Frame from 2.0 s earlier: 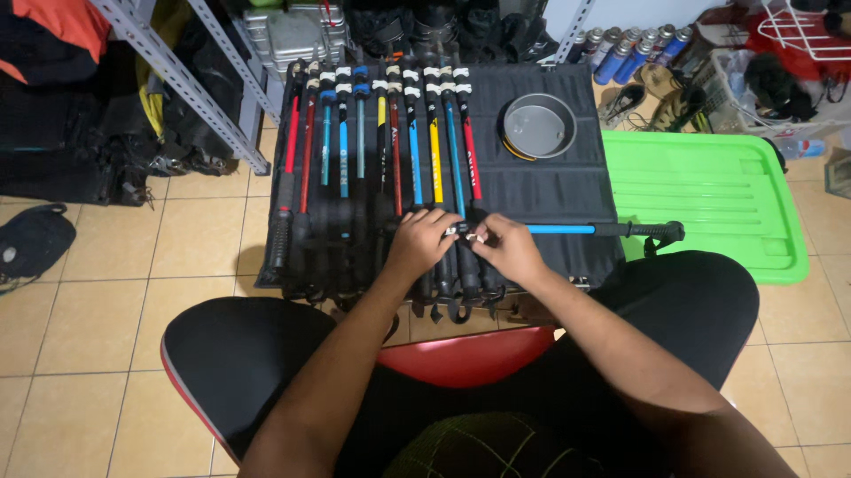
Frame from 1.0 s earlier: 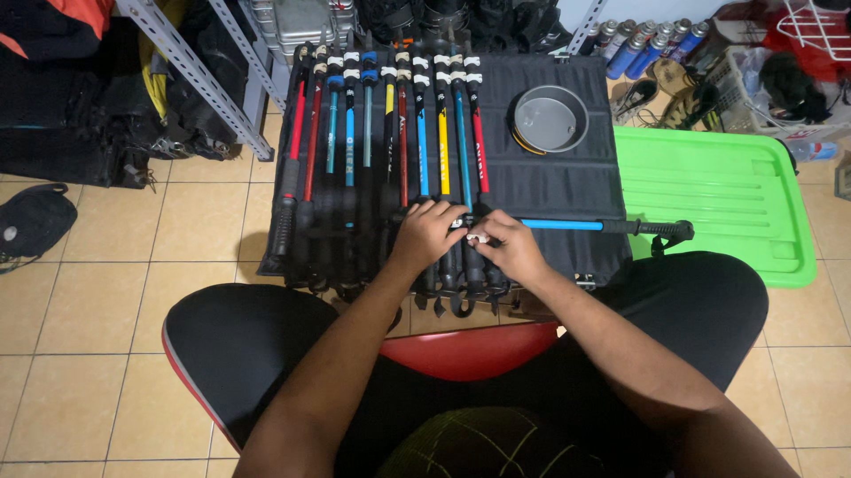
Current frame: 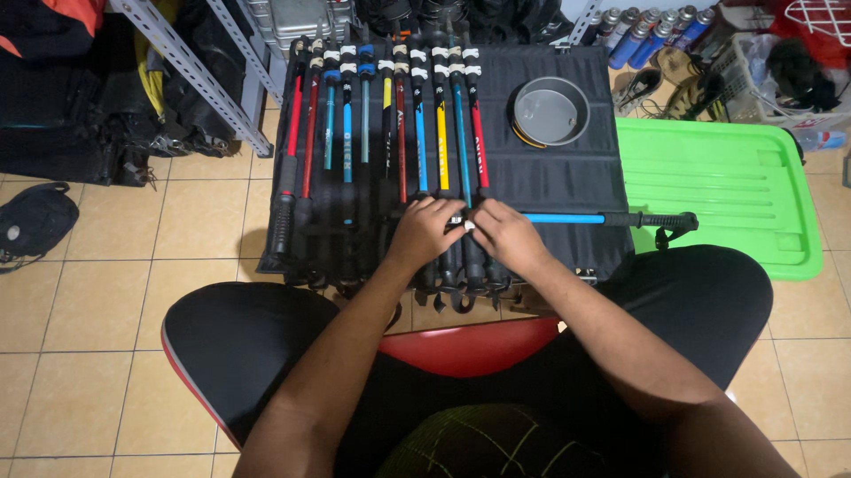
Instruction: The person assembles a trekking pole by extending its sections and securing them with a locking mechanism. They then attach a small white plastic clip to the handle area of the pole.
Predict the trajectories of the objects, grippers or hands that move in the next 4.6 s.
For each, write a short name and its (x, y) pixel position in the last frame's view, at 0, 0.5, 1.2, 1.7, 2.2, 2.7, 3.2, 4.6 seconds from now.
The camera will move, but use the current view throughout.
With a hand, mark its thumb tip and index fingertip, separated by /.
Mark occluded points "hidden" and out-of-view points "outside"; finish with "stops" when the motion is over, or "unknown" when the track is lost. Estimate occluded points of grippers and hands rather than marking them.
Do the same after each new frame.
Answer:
right hand: (472, 229)/(479, 226) (477, 236)/(486, 231) (560, 130)/(565, 130) (526, 114)/(525, 114) (496, 181)/(486, 178) (472, 197)/(470, 189) (472, 202)/(468, 195) (469, 204)/(468, 196)

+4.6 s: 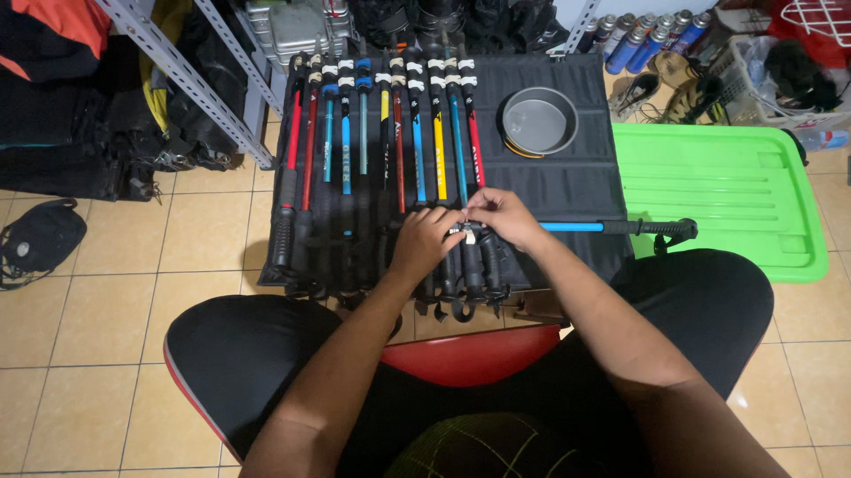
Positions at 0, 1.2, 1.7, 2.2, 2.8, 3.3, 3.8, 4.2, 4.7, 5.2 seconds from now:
right hand: (467, 214)/(466, 206) (469, 215)/(462, 200) (469, 215)/(462, 199) (467, 214)/(464, 199) (468, 211)/(463, 197) (469, 211)/(460, 194) (470, 210)/(462, 194) (474, 209)/(466, 198) (470, 208)/(461, 208) (473, 196)/(469, 213)

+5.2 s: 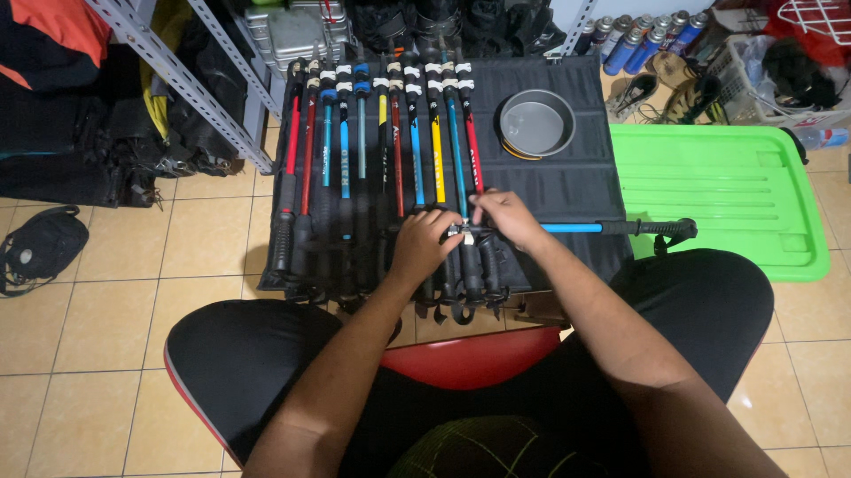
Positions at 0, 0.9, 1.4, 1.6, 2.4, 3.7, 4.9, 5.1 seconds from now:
right hand: (472, 198)/(468, 215) (469, 202)/(466, 216) (477, 203)/(473, 209) (477, 235)/(473, 222) (474, 238)/(467, 220) (466, 224)/(464, 220) stops

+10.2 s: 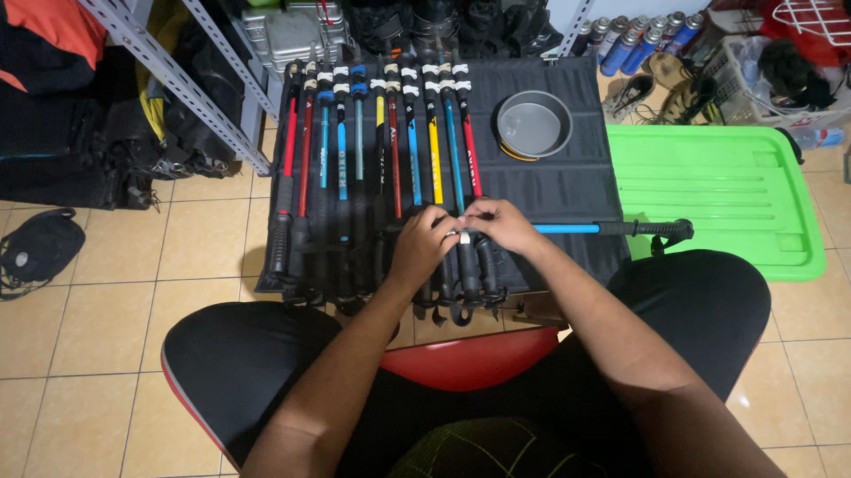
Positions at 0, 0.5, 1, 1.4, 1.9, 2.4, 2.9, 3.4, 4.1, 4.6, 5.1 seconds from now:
left hand: (458, 238)/(458, 228) (458, 239)/(458, 227) (459, 239)/(458, 229) (458, 241)/(461, 220) (474, 239)/(460, 212) (472, 242)/(458, 214) (470, 250)/(460, 216) (460, 256)/(460, 216) (459, 248)/(453, 221) stops
right hand: (462, 222)/(460, 220) (463, 223)/(462, 219) (463, 223)/(461, 222) (476, 244)/(474, 226) (476, 236)/(475, 224) (473, 235)/(463, 222) (467, 236)/(458, 224) (467, 232)/(464, 223) (460, 226)/(459, 222) stops

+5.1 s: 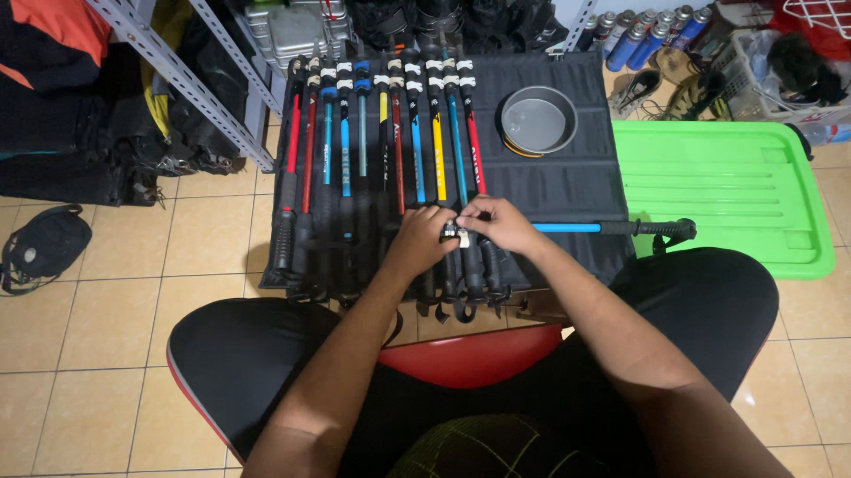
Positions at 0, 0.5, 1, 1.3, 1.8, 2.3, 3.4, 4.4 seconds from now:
blue trekking pole with black grip: (540, 227) (541, 228) (543, 227) (542, 225) (542, 226) (542, 225) (490, 214) (495, 178)
small white plastic clip: (463, 239) (463, 240) (461, 235) (465, 233) (464, 234) (463, 225) (397, 190) (483, 80)
left hand: (458, 246)/(456, 217) (460, 254)/(459, 215) (467, 255)/(459, 218) (469, 251)/(464, 216) (467, 249)/(463, 219) (462, 237)/(460, 214) (356, 179)/(342, 169) (427, 244)/(423, 222)
right hand: (459, 225)/(460, 220) (462, 222)/(459, 218) (474, 237)/(467, 223) (476, 237)/(473, 225) (473, 239)/(472, 229) (477, 238)/(476, 221) (514, 230)/(511, 220) (490, 165)/(496, 170)

